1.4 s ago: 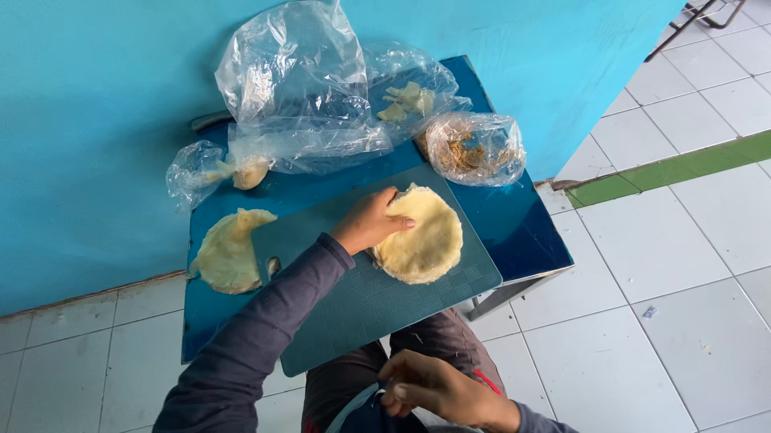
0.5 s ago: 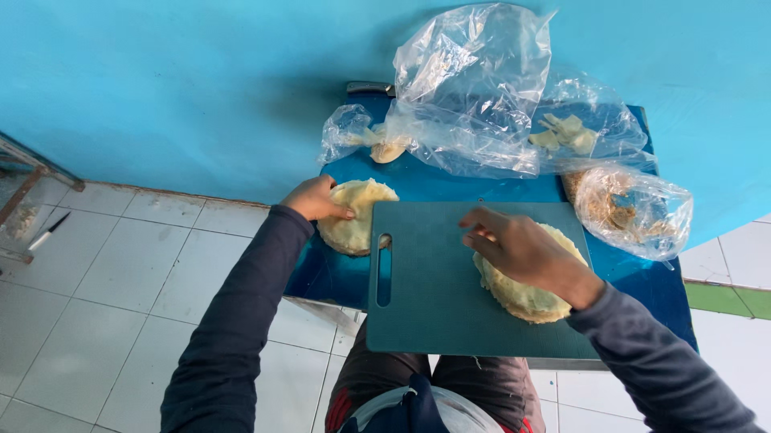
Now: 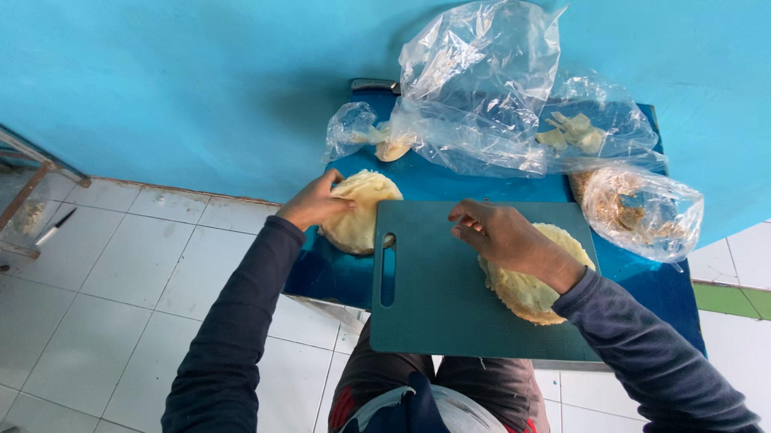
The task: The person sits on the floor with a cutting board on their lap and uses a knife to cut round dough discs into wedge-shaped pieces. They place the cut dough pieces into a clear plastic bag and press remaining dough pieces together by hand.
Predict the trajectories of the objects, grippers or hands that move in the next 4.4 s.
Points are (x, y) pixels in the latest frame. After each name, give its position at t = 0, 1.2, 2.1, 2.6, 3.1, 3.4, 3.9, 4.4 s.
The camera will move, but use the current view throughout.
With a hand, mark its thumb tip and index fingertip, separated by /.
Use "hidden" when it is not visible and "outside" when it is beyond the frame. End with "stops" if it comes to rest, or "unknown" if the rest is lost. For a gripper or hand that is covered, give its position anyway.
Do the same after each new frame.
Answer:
round stack of dough wrappers: (360, 210) (281, 187) (389, 222) (380, 215) (383, 199) stops
teal cutting board: (479, 280) (456, 271) (445, 251) stops
kitchen knife: (389, 85) (389, 85) (389, 85) (389, 85) (389, 85) (389, 85) (389, 96) (358, 58)
large clear plastic bag: (477, 88) (477, 88) (477, 88) (477, 88) (477, 88) (491, 103) (478, 109) (477, 91)
left hand: (355, 204)/(345, 189) (270, 180)/(259, 164) (378, 214)/(370, 201) (369, 203)/(361, 192) (350, 149)/(341, 141) (378, 104)/(376, 90) (372, 117)/(367, 95) (336, 82)/(328, 70)
right hand: (455, 232)/(453, 218) (376, 205)/(396, 189) (407, 225)/(410, 206) (402, 207)/(407, 196) (447, 193)/(437, 148) (505, 149)/(496, 119) (479, 153)/(471, 121) (471, 173)/(472, 124)

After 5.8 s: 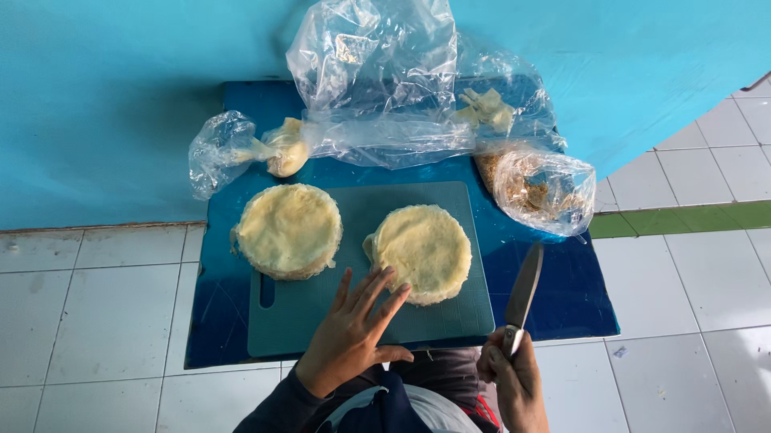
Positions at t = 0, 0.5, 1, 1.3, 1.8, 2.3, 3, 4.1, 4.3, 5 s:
kitchen knife: (518, 313) (455, 281) (429, 260) (429, 259) (431, 260) (429, 258) (436, 262) (426, 259) (426, 262) (423, 266)
left hand: (415, 362)/(408, 283) (423, 277)/(403, 205) (423, 289)/(394, 204) (369, 213)/(367, 184) (425, 290)/(405, 224) (432, 306)/(407, 223) (432, 311)/(411, 226) (382, 272)/(436, 225) (380, 272)/(435, 225) (376, 270)/(432, 230)
right hand: (495, 350)/(492, 336) (458, 314)/(473, 286) (439, 296)/(442, 256) (437, 307)/(442, 265) (442, 303)/(445, 260) (447, 302)/(448, 254) (439, 290)/(458, 291) (425, 288)/(444, 290) (423, 293)/(442, 292) (432, 297)/(440, 298)

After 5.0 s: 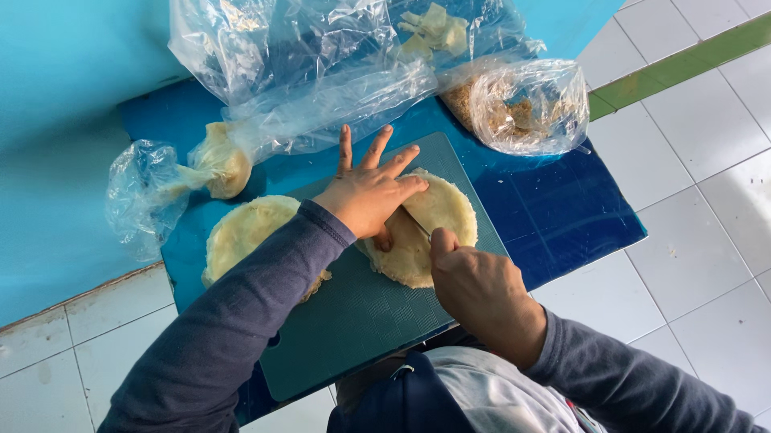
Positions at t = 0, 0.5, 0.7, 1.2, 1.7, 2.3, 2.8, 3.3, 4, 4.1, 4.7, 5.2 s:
kitchen knife: (428, 235) (420, 223) (415, 217) (415, 220) (418, 218) (414, 225) (418, 210) (416, 206) (416, 201) (412, 199) (413, 205) (421, 212)
left hand: (378, 247)/(420, 185) (379, 221)/(410, 180) (374, 202)/(397, 176) (371, 223)/(403, 175) (365, 217)/(398, 172) (363, 191)/(394, 172) (405, 231)/(390, 198) (414, 243)/(391, 197) (436, 256)/(404, 201) (431, 254)/(401, 197) (421, 247)/(393, 196) (421, 246)/(391, 197)
right hand: (444, 257)/(453, 255) (440, 247)/(449, 245) (436, 242)/(442, 238) (438, 243)/(445, 237) (440, 246)/(448, 239) (438, 246)/(445, 244) (458, 254)/(435, 199) (454, 252)/(432, 197) (463, 252)/(427, 192) (458, 249)/(423, 189) (456, 254)/(423, 194) (467, 261)/(441, 203)

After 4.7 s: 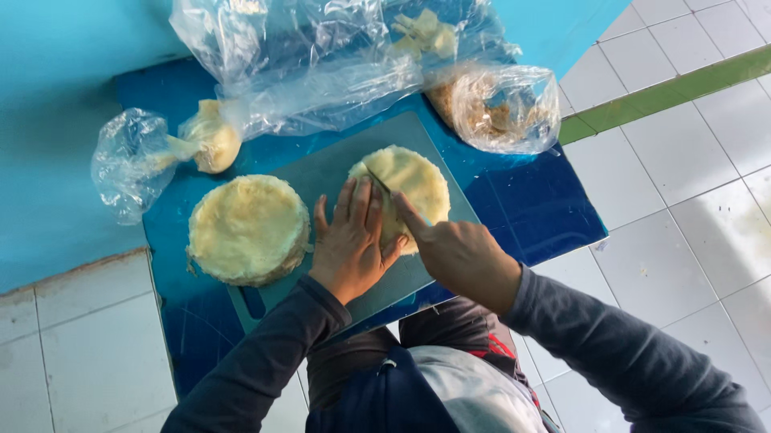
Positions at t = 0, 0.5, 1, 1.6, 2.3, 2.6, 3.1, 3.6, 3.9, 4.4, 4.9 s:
kitchen knife: (395, 197) (403, 205) (426, 237) (426, 247) (423, 247) (432, 268) (432, 286) (419, 270) (420, 267) (418, 257) (408, 253)
left hand: (401, 240)/(377, 189) (401, 240)/(375, 190) (377, 233)/(428, 174) (368, 229)/(420, 191) (359, 226)/(413, 189) (372, 247)/(423, 204) (379, 282)/(428, 231) (370, 258)/(407, 208) (372, 260)/(414, 213) (374, 256)/(410, 209) (374, 274)/(419, 216)
right hand: (433, 248)/(405, 187) (444, 256)/(422, 197) (431, 259)/(454, 253) (451, 272)/(458, 274) (441, 272)/(451, 268) (443, 298)/(451, 292) (444, 323)/(450, 307) (427, 298)/(439, 291) (426, 288)/(438, 286) (431, 282)/(436, 272) (416, 277)/(425, 273)

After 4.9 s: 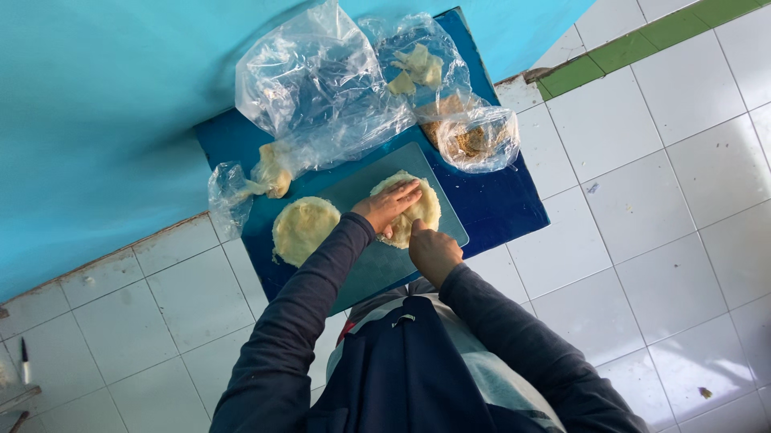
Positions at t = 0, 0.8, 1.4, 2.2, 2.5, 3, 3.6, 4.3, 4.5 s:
kitchen knife: (412, 224) (419, 231) (423, 234) (422, 238) (425, 242) (454, 264) (418, 213) stops
left hand: (388, 235)/(421, 189) (396, 228)/(427, 191) (389, 229)/(422, 189) (388, 232)/(419, 190) (387, 230)/(419, 189) (392, 231)/(423, 187) (398, 217)/(392, 197) (398, 220)/(393, 201) (391, 212)/(413, 180)
right hand: (418, 242)/(425, 238) (429, 247)/(431, 240) (433, 255)/(436, 246) (436, 254)/(437, 249) (444, 263)/(446, 260) (468, 285)/(471, 279) (427, 232)/(433, 224) (422, 228)/(424, 221) (421, 227)/(422, 219)

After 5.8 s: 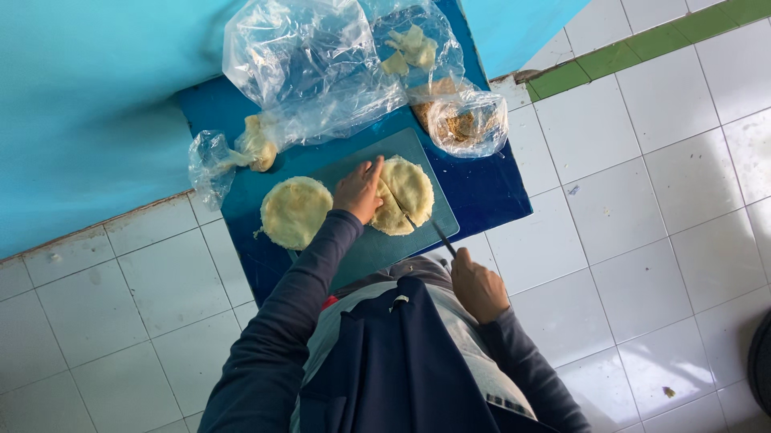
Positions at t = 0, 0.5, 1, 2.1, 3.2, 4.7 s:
round stack of dough wrappers: (399, 196) (399, 196) (399, 196) (412, 197) (390, 195) (393, 179)
kitchen knife: (449, 247) (418, 207) (416, 209) (470, 212) (454, 215) (405, 192)
half-round stack of dough wrappers: hidden (384, 205) (373, 213) (363, 249) stops
left hand: (380, 201)/(378, 157) (382, 195)/(361, 180) (368, 204)/(350, 190) (401, 195)/(410, 161) (398, 203)/(387, 183) (378, 188)/(365, 182)
right hand: (453, 265)/(462, 261) (422, 221)/(430, 221) (421, 224)/(428, 229) (470, 230)/(475, 234) (458, 233)/(462, 235) (410, 210)/(417, 203)

